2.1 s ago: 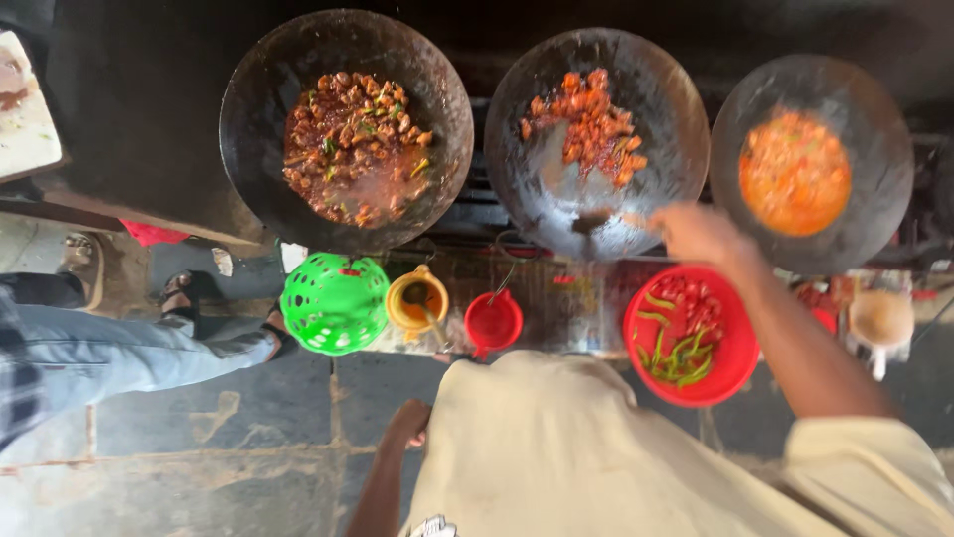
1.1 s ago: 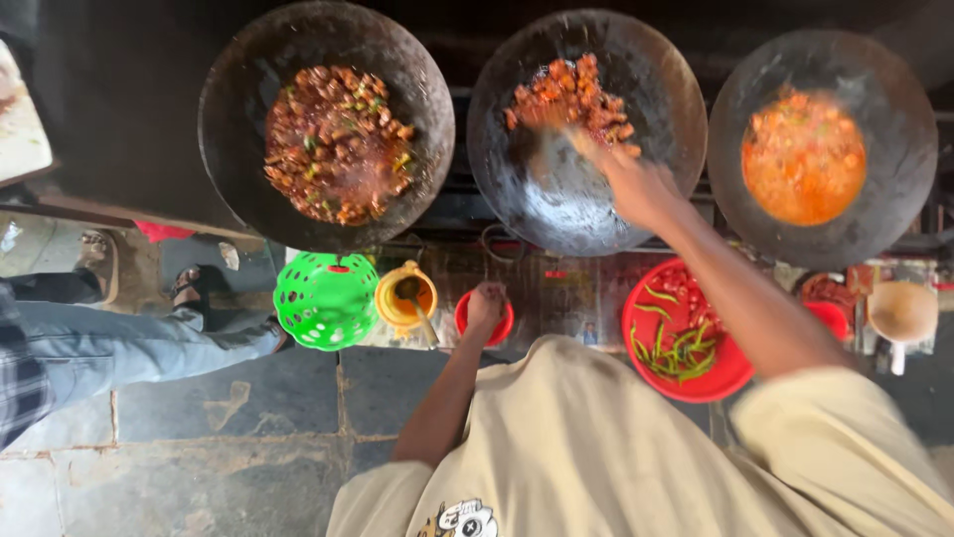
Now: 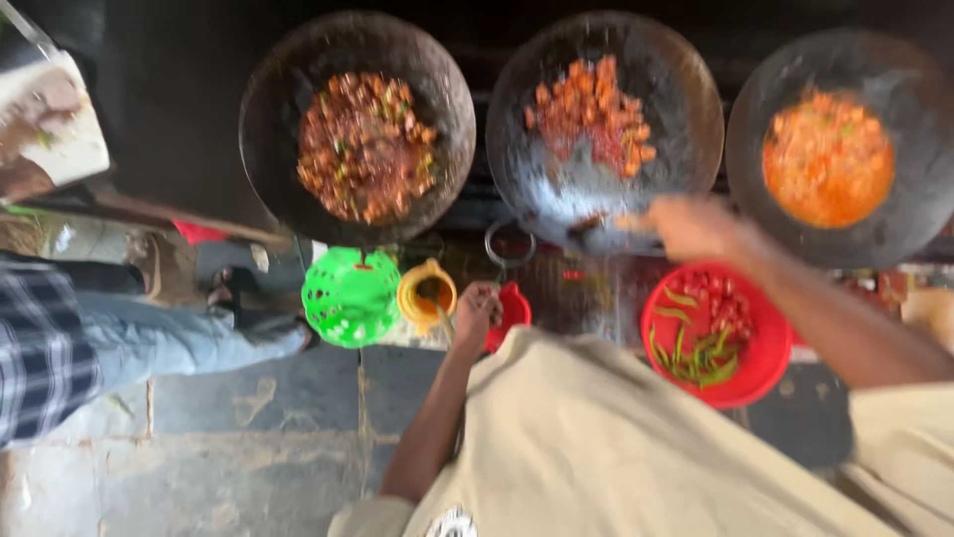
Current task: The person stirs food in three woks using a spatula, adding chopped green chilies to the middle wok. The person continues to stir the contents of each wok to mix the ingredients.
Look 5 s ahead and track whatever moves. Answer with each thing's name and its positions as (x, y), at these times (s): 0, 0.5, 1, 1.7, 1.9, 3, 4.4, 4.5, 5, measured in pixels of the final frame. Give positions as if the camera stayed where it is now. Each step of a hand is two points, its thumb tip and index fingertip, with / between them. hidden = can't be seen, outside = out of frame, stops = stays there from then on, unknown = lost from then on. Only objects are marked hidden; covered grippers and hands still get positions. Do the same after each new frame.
long-handled spatula: (620, 222) (621, 221) (654, 225) (670, 144) (631, 137) (643, 120) (632, 249) (593, 219) (629, 127)
metal rod with ring end: (505, 264) (497, 247) (506, 258) (508, 263) (509, 262) (517, 255) (530, 265) (531, 264) (521, 260)
left hand: (496, 296)/(498, 295) (483, 284)/(486, 283) (477, 281)/(480, 280) (482, 289)/(486, 287) (484, 289)/(491, 287) (483, 281)/(482, 288) (499, 293)/(504, 301) (508, 294)/(512, 303) (490, 285)/(493, 293)
right hand: (666, 238)/(641, 228) (654, 241)/(634, 228) (698, 238)/(684, 231) (715, 169)/(692, 164) (676, 152)/(651, 148) (686, 147)/(659, 137) (665, 291)/(641, 258) (617, 277)/(606, 240) (653, 165)/(647, 143)

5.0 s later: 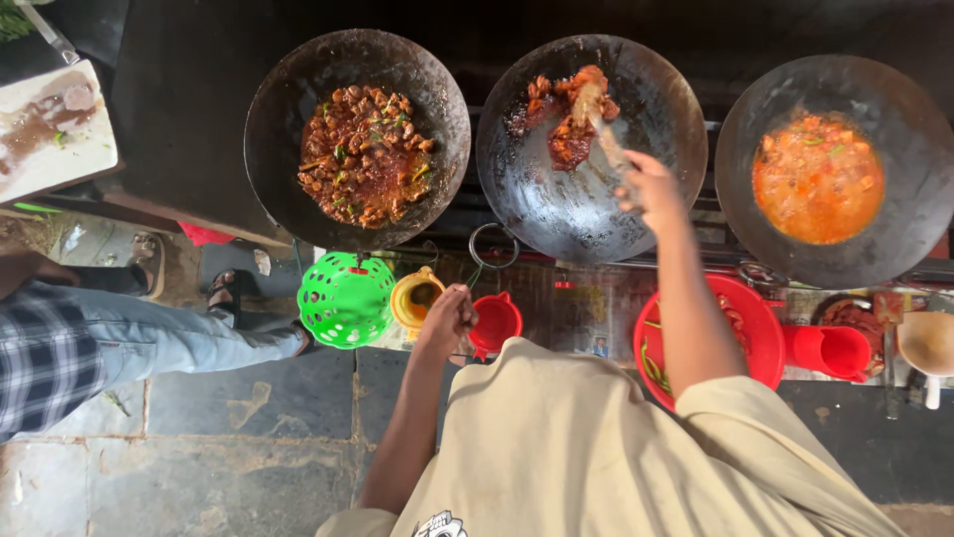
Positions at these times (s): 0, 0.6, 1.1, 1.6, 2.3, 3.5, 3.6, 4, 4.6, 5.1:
long-handled spatula: (607, 139) (582, 202) (618, 136) (603, 135) (565, 147) (642, 188) (669, 200) (542, 197) (530, 176) (557, 119)
metal rod with ring end: (486, 264) (487, 261) (480, 268) (488, 277) (490, 273) (493, 275) (492, 273) (493, 273) (485, 286) (481, 276)
left hand: (461, 287)/(463, 295) (464, 293)/(465, 300) (465, 301)/(461, 310) (466, 307)/(463, 314) (460, 301)/(459, 307) (472, 303)/(468, 309) (475, 307)/(471, 312) (487, 318)/(477, 320) (477, 325)/(469, 326) (471, 318)/(462, 321)
right hand: (628, 177)/(624, 155) (599, 252)/(592, 219) (640, 157)/(632, 141) (633, 139)/(612, 129) (608, 177)/(582, 167) (674, 225)/(658, 200) (695, 235)/(677, 214) (561, 239)/(554, 193) (553, 206)/(547, 184) (555, 176)/(561, 137)

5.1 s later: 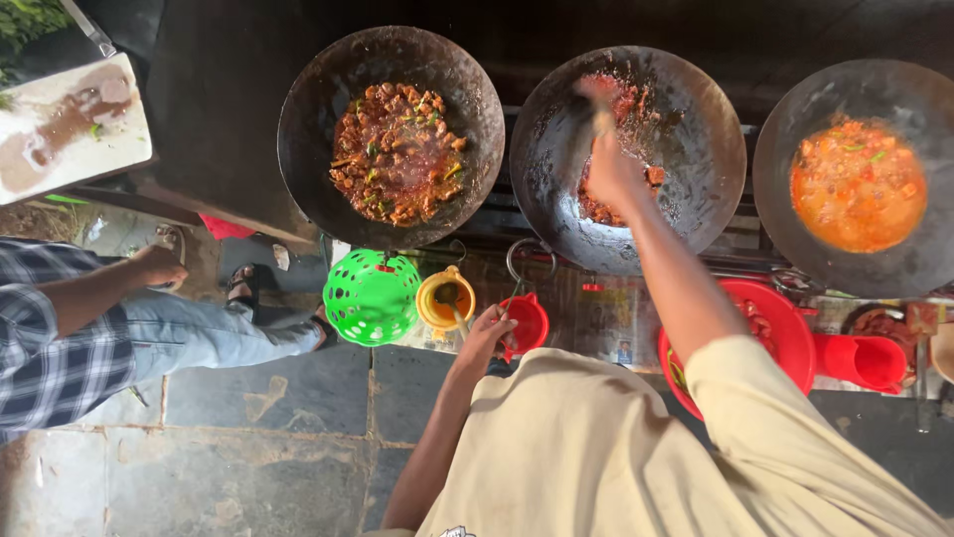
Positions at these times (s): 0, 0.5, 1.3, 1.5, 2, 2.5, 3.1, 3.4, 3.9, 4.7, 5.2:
long-handled spatula: (604, 121) (642, 117) (649, 160) (682, 134) (664, 221) (659, 202) (663, 168) (673, 229) (673, 180) (701, 159) (669, 145)
left hand: (513, 321)/(503, 324) (510, 319)/(502, 323) (500, 311)/(497, 315) (498, 305)/(495, 311) (499, 308)/(497, 312) (498, 310)/(496, 313) (519, 316)/(519, 309) (532, 318)/(528, 302) (536, 329)/(534, 311) (449, 405)/(452, 410) (435, 416)/(439, 418)
right hand: (600, 179)/(606, 139) (647, 162)/(643, 140) (676, 190)/(657, 167) (678, 192)/(680, 170) (705, 252)/(679, 229) (696, 240)/(671, 218) (695, 220)/(680, 195) (707, 242)/(687, 230) (693, 219)/(681, 196) (752, 169)/(733, 156) (702, 129)/(701, 119)

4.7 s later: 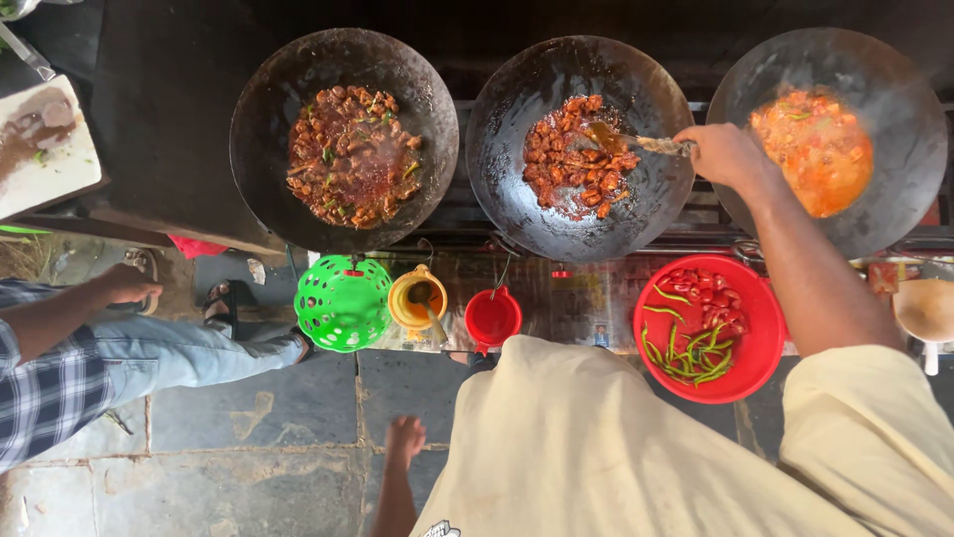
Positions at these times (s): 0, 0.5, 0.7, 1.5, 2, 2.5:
long-handled spatula: (644, 143) (614, 132) (615, 131) (656, 155) (600, 240) (479, 239)
left hand: (420, 409)/(424, 413) (406, 422)/(411, 424) (411, 417)/(417, 418) (402, 392)/(405, 397) (374, 412)/(374, 415) (331, 437)/(333, 438)
right hand: (692, 150)/(674, 138) (643, 114)/(642, 105) (620, 113)/(630, 96) (691, 219)/(690, 202) (602, 290)/(604, 286) (510, 295)/(507, 264)

